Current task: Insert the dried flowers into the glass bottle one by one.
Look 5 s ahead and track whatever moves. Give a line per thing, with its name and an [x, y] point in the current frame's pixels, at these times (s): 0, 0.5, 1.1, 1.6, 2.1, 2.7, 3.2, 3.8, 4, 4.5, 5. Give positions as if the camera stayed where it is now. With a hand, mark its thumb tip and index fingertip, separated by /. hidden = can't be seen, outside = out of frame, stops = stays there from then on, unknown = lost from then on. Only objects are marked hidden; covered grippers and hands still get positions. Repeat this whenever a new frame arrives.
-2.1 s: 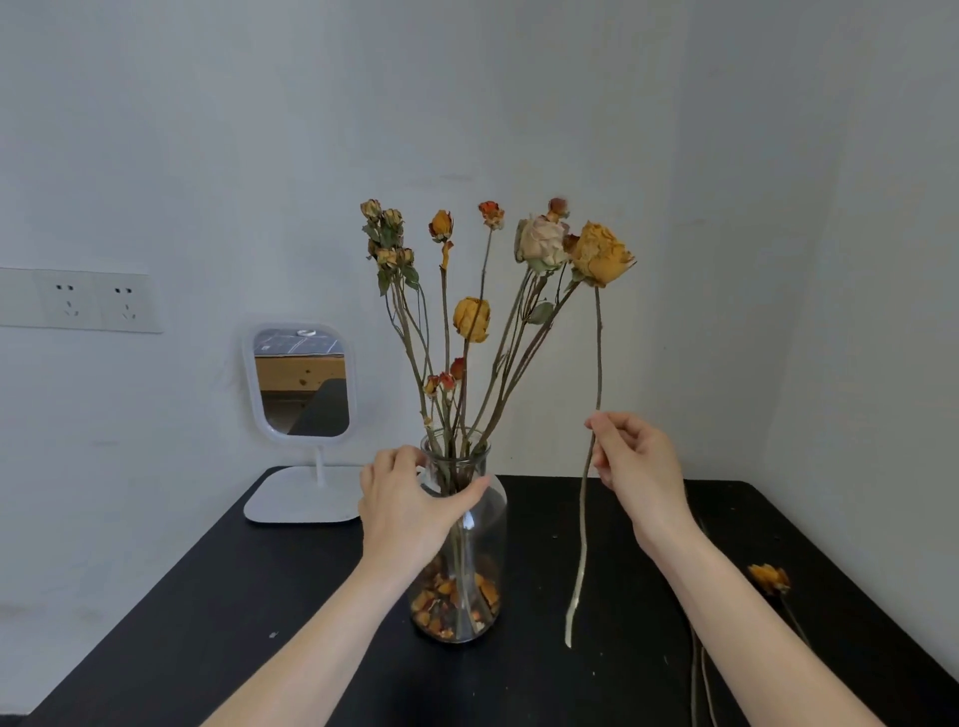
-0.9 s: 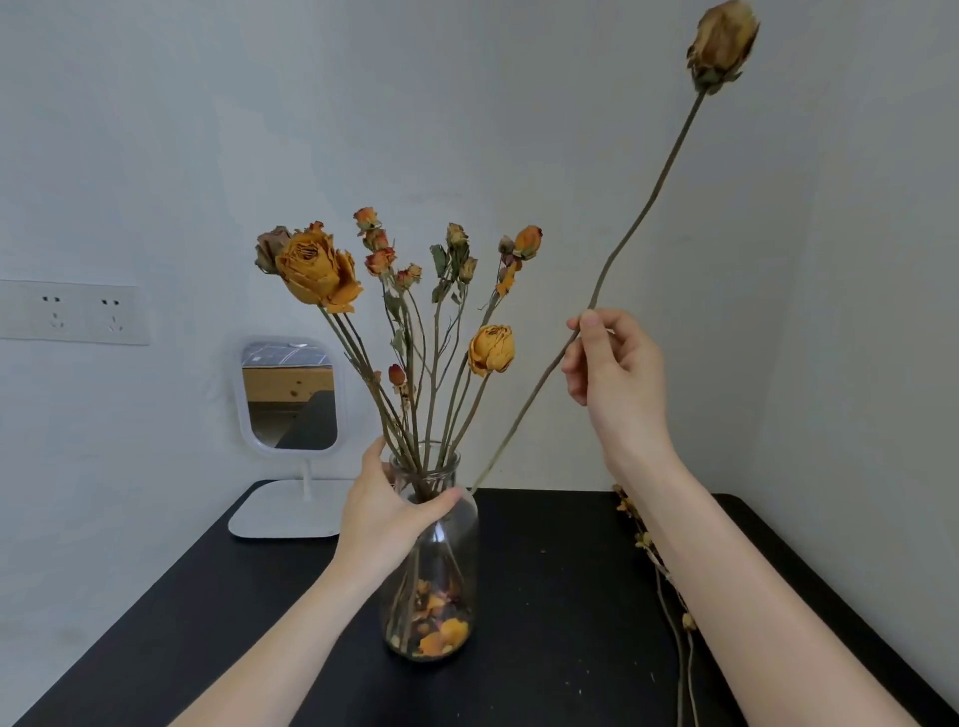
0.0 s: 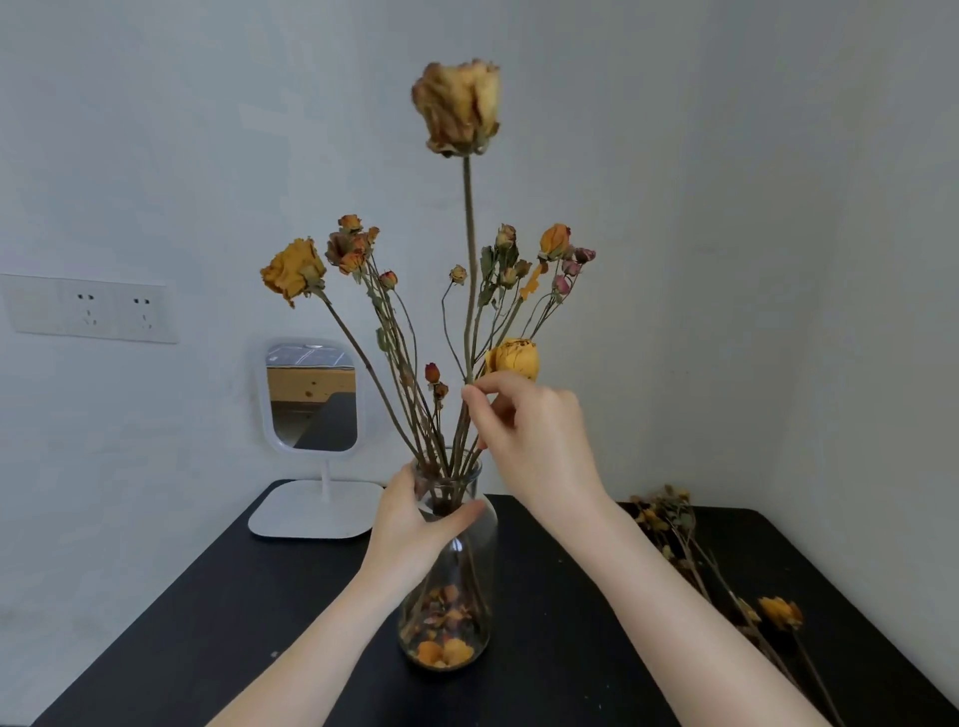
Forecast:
large tan dried rose: [470, 315] [468, 398] [463, 414] [471, 417] [458, 437] stops
short crooked dried flower branch: hidden hidden hidden hidden hidden [737, 663] [737, 663] [737, 663] [737, 663] [737, 663] [753, 693]
leafy dried stem with small yellow buds: hidden hidden hidden hidden hidden [747, 680] [744, 687] [758, 647] [751, 635] [751, 617] [758, 594]
long-stemmed orange dried rose: hidden hidden hidden hidden hidden [695, 705] [688, 686] [640, 663] [627, 663] [639, 681] outside
left hand: [486, 500]/[458, 459] [478, 507]/[458, 469] [478, 507]/[457, 473] [472, 511]/[425, 461] [570, 670]/[561, 649] [700, 628]/[680, 631] [689, 628]/[670, 632] [656, 604]/[640, 618] [639, 589]/[646, 616] [629, 617]/[622, 636] [686, 617]/[660, 645]
right hand: [467, 385]/[465, 384] [450, 432]/[459, 446] [441, 424]/[447, 437] [445, 426]/[453, 421] [547, 482]/[548, 476] [745, 624]/[746, 621] [707, 610]/[717, 618] [721, 583]/[725, 597] [719, 574]/[718, 585] [728, 559]/[725, 567] [747, 544]/[740, 550]

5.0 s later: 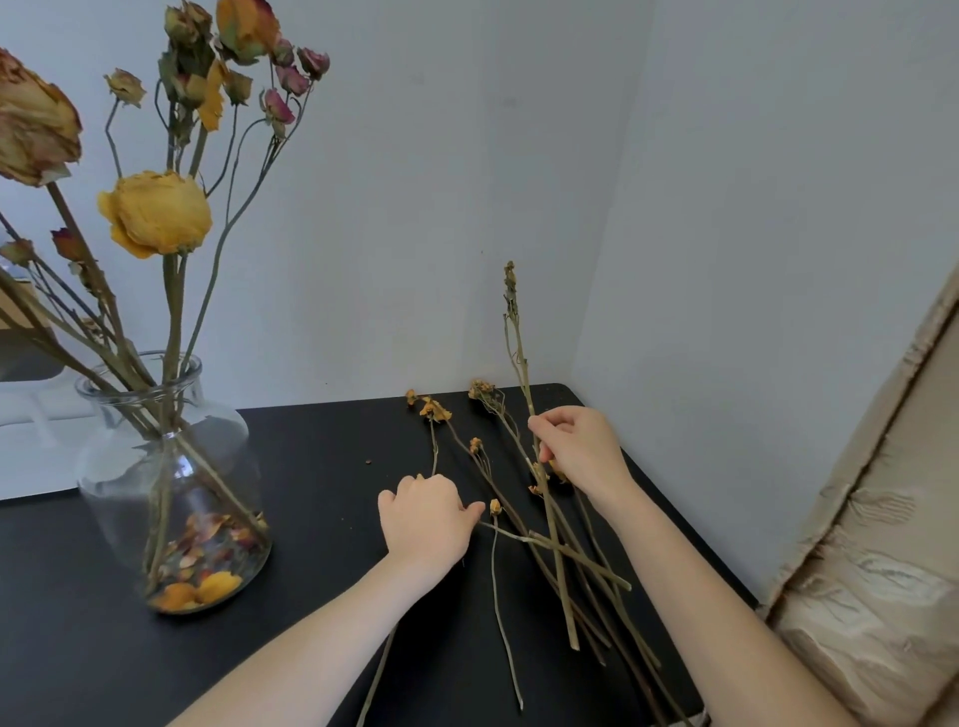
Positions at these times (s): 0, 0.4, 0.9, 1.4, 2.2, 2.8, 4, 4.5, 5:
short crooked dried flower branch: [532, 541] [528, 551] [522, 571] [515, 583] [497, 620] [373, 582] outside outside outside
leafy dried stem with small yellow buds: [538, 457] [537, 455] [533, 453] [528, 410] [556, 410] [534, 414] [447, 390] [407, 386] [404, 388]
left hand: [480, 490]/[458, 520] [498, 501]/[469, 521] [498, 519]/[476, 523] [484, 515]/[481, 536] [513, 538]/[496, 556] [408, 512]/[396, 551] outside outside outside
right hand: [531, 414]/[527, 420] [530, 413]/[523, 420] [525, 413]/[520, 420] [528, 386]/[521, 392] [555, 383]/[551, 387] [532, 385]/[530, 392] [444, 359]/[443, 358] [400, 357]/[400, 353] [399, 357]/[399, 352]

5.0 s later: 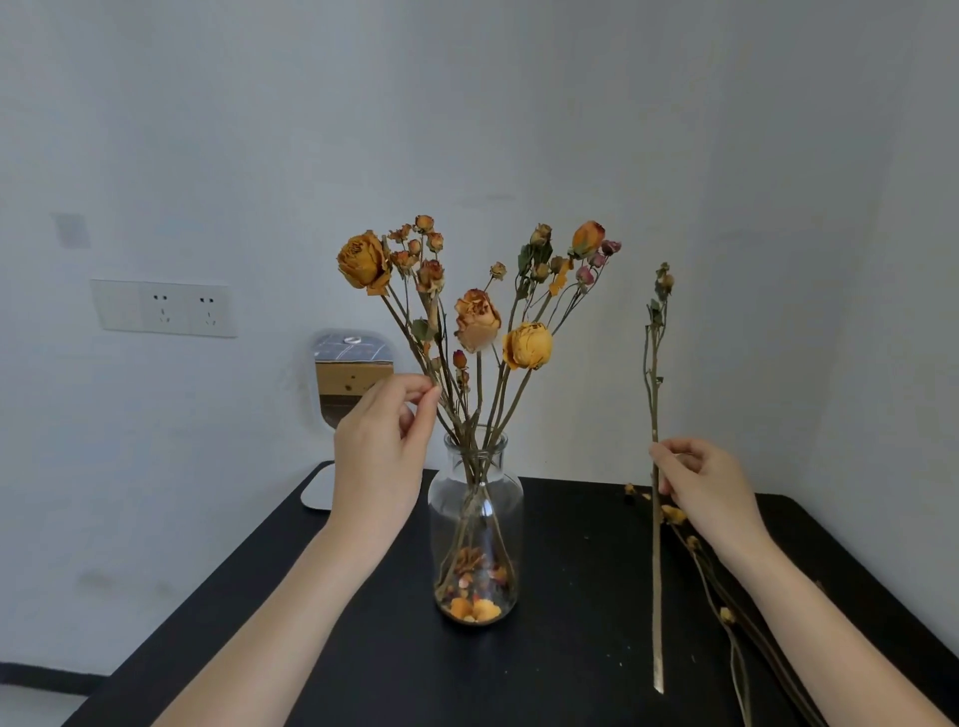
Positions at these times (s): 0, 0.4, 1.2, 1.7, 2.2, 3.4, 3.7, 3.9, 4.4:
short crooked dried flower branch: [444, 382] [456, 396] [468, 460] stops
leafy dried stem with small yellow buds: [655, 472] [644, 473] [631, 418] [702, 243] [589, 264] [504, 322] [511, 326] [513, 339] [514, 401]
left hand: [435, 393]/[433, 385] [456, 407]/[453, 403] [512, 462]/[462, 439] [504, 468]/[471, 438] stops
right hand: [649, 446]/[647, 442] [637, 446]/[636, 445] [629, 406]/[623, 405] [645, 295]/[635, 300] [544, 342]/[541, 344] [487, 372]/[483, 378] [489, 371]/[488, 385] [487, 381]/[494, 399] [488, 423]/[490, 427]

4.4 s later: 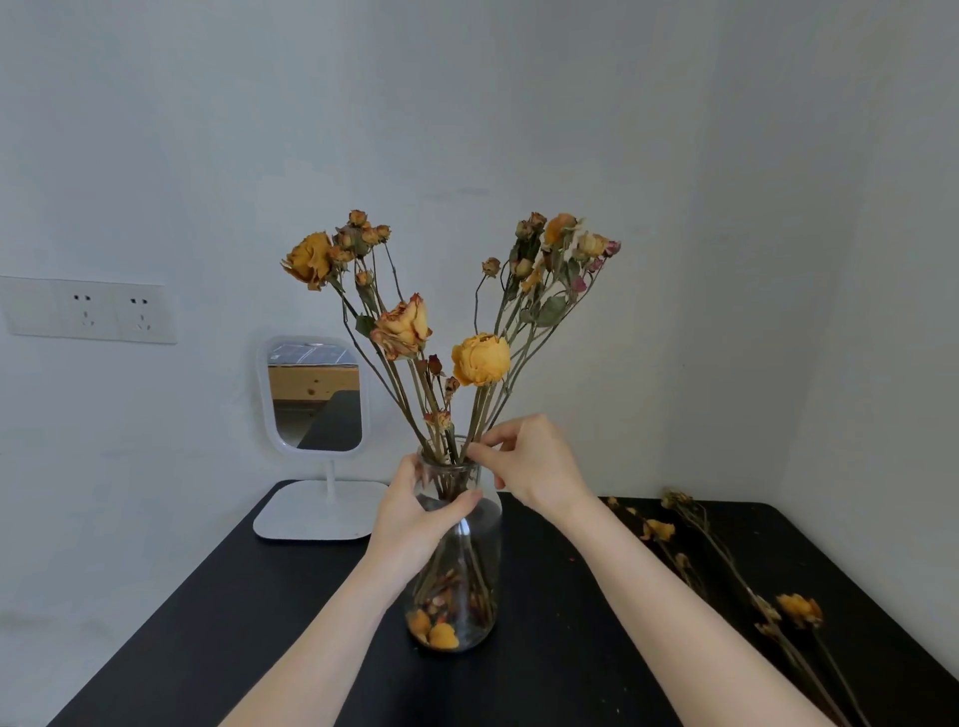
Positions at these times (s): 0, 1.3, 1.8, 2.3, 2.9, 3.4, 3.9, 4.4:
long-stemmed orange dried rose: [759, 674] [759, 674] [759, 674] [759, 674] [759, 674] [759, 674] [769, 695] [704, 653]
long dark stem with small brown flower: hidden hidden hidden hidden hidden [756, 654] [775, 672] [772, 596]
left hand: [482, 490]/[451, 453] [484, 492]/[451, 455] [478, 489]/[448, 448] [476, 492]/[453, 446] [450, 573]/[428, 547] [704, 623]/[695, 635] [713, 620]/[702, 651] [657, 582]/[669, 610]
right hand: [466, 438]/[468, 442] [473, 434]/[473, 435] [471, 420]/[475, 417] [470, 415]/[478, 445] [551, 458]/[548, 457] [776, 577]/[769, 582] [722, 625]/[732, 635] [740, 567]/[736, 583]

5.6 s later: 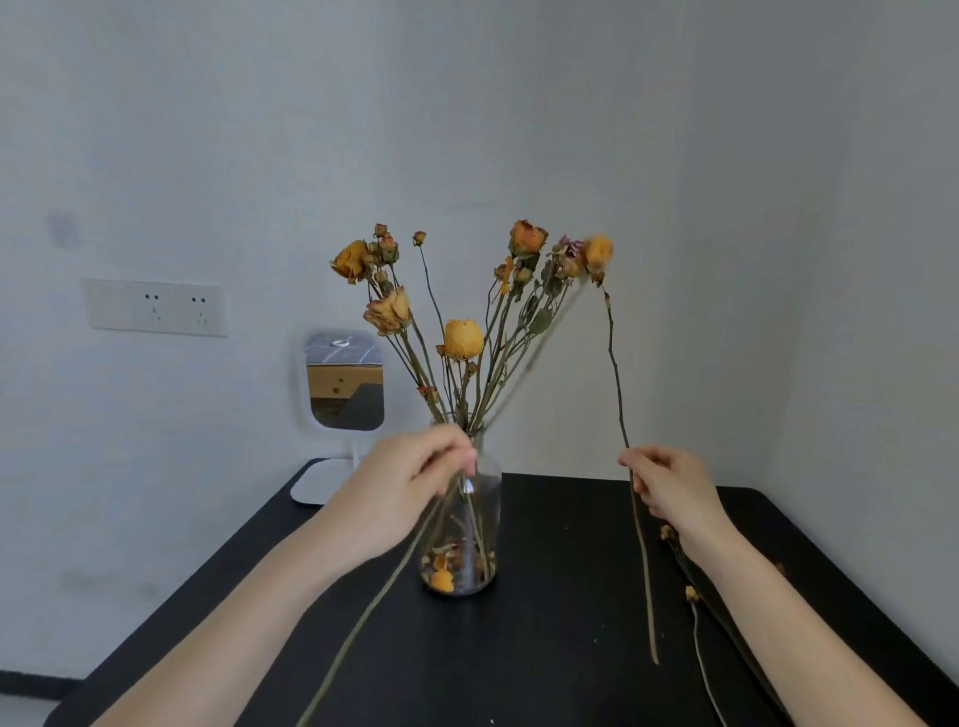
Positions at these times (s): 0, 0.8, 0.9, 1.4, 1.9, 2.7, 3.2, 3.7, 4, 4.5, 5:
long-stemmed orange dried rose: [447, 487] [357, 138] [353, 134] [449, 265] [485, 363] [468, 390] [468, 390] [468, 390] [468, 390] hidden hidden
long dark stem with small brown flower: [629, 465] [595, 452] [594, 454] [598, 459] [595, 462] [602, 440] [691, 300] [683, 266] [677, 255] [619, 236] [525, 280]
left hand: [471, 451]/[475, 479] [385, 237]/[417, 253] [385, 232]/[418, 248] [450, 304]/[466, 304] [493, 327]/[483, 311] [485, 439]/[444, 435] [485, 442]/[447, 431] [493, 461]/[454, 417] [483, 461]/[451, 421] [484, 462]/[450, 415] [480, 463]/[453, 424]
right hand: [622, 454]/[616, 456] [585, 433]/[579, 438] [584, 434]/[578, 441] [587, 440]/[584, 446] [586, 447]/[581, 454] [597, 432]/[590, 437] [634, 352]/[620, 358] [614, 320]/[595, 328] [603, 317]/[583, 325] [561, 308]/[546, 321] [491, 349]/[486, 364]

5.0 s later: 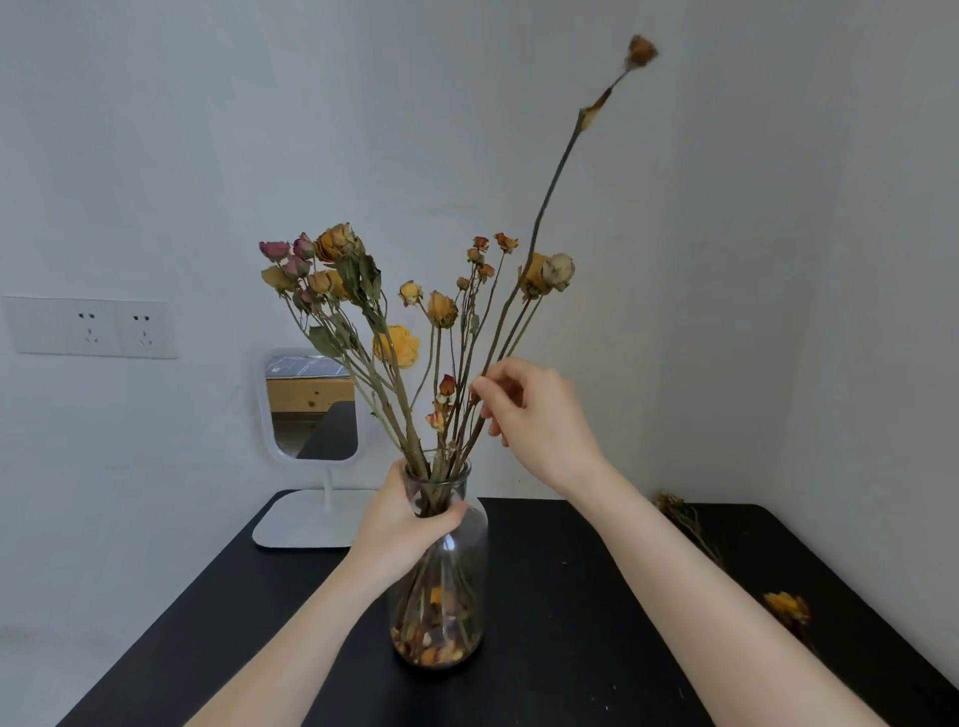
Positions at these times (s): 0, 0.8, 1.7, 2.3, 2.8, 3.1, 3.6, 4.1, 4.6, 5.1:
long dark stem with small brown flower: [514, 292] [479, 376] [477, 423] [457, 413] stops
short thin stem with yellow bud: [736, 713] [736, 713] [736, 713] [736, 713] [736, 713] [736, 713] [663, 695] [586, 553] [389, 434] [420, 477]
forked thin stem with orange bud: hidden hidden hidden hidden [765, 704] [765, 704] [759, 710] [646, 540] [585, 492] [595, 497]
left hand: [467, 502]/[434, 456] [466, 504]/[435, 458] [461, 510]/[441, 456] [462, 611]/[460, 571] [692, 620]/[685, 631] [716, 651]/[694, 659] [660, 617]/[660, 635] [528, 503]/[526, 498] [343, 369]/[355, 374] [390, 404]/[396, 408]
right hand: [476, 374]/[470, 391] [457, 388]/[466, 409] [461, 385]/[480, 410] [525, 429]/[533, 432] [804, 577]/[802, 588] [763, 624]/[773, 631] [720, 660]/[722, 675] [632, 503]/[632, 504] [579, 463]/[578, 466] [588, 467]/[588, 467]

